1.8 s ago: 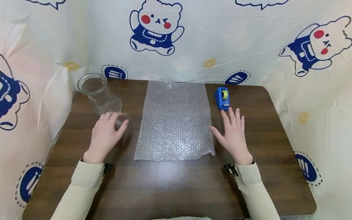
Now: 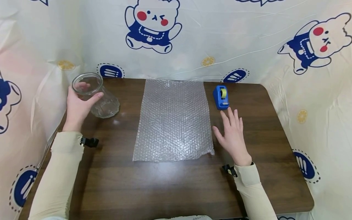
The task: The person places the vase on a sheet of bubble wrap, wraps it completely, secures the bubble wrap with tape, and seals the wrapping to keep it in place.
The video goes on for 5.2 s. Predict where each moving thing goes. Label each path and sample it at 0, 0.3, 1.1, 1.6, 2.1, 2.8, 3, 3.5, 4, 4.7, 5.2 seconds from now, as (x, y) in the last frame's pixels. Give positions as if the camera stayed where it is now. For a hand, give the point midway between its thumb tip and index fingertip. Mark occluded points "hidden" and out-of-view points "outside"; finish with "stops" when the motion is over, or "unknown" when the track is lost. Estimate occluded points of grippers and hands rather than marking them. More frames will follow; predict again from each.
clear glass vase: (97, 97) (98, 96) (103, 96) (131, 106) (153, 116) (171, 122) (173, 124) (176, 127) (176, 129) (178, 131) (179, 130)
left hand: (87, 87) (89, 88) (93, 91) (119, 99) (140, 107) (155, 115) (152, 112) (151, 115) (157, 125) (158, 131) (159, 133)
right hand: (213, 120) (215, 120) (212, 124) (208, 124) (189, 127) (180, 130) (182, 130) (185, 131) stops

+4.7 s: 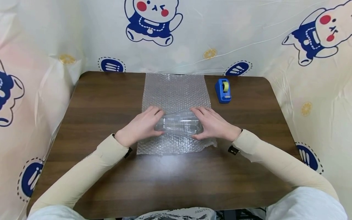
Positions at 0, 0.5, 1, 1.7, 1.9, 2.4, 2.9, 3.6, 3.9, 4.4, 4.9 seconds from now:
right hand: (186, 123) (188, 123) (186, 125) (187, 124) (186, 125) (185, 124) (186, 124) (182, 125) (182, 126) (184, 128) (184, 146)

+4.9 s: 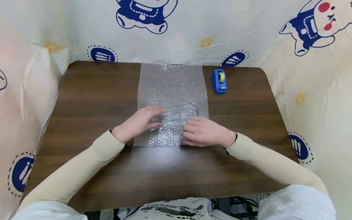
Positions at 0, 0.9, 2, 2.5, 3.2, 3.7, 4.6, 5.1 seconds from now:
left hand: (158, 118) (158, 118) (159, 117) (160, 135) (157, 123) (161, 117) (162, 122) (163, 119)
right hand: (179, 139) (182, 141) (183, 130) (182, 130) (182, 131) (179, 121) (181, 124) (181, 121)

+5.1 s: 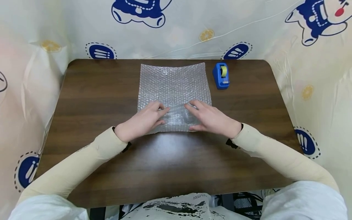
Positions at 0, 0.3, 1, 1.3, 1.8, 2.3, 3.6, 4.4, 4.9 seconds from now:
clear glass vase: (175, 117) (176, 116) (175, 113) (174, 111) stops
left hand: (162, 117) (160, 116) (158, 123) (157, 119) (160, 119) (160, 120) (158, 114) stops
right hand: (181, 118) (181, 116) (181, 111) (181, 108) (182, 105) (181, 105) (181, 114) (183, 103) (185, 103)

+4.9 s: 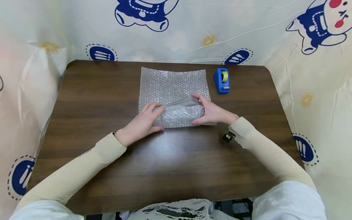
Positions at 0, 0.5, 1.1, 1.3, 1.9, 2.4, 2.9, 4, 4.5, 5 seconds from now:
left hand: (160, 119) (160, 121) (157, 120) (157, 121) (157, 123) (157, 123) (157, 120) (156, 117) (143, 121) (159, 117)
right hand: (187, 107) (187, 112) (187, 112) (186, 116) (187, 118) (187, 119) (199, 125) (190, 117) stops

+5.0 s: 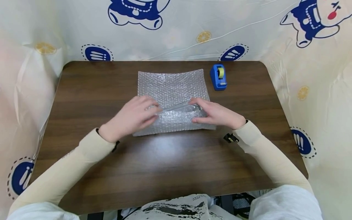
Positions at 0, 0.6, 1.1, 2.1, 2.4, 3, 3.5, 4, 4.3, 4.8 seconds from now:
left hand: (155, 115) (165, 121) (162, 115) (162, 111) (163, 115) (163, 118) (163, 117) (160, 114) (156, 111) (155, 103)
right hand: (186, 112) (185, 107) (183, 103) (177, 113) (178, 114) (175, 119) (175, 120) (176, 119) (174, 116) (174, 115)

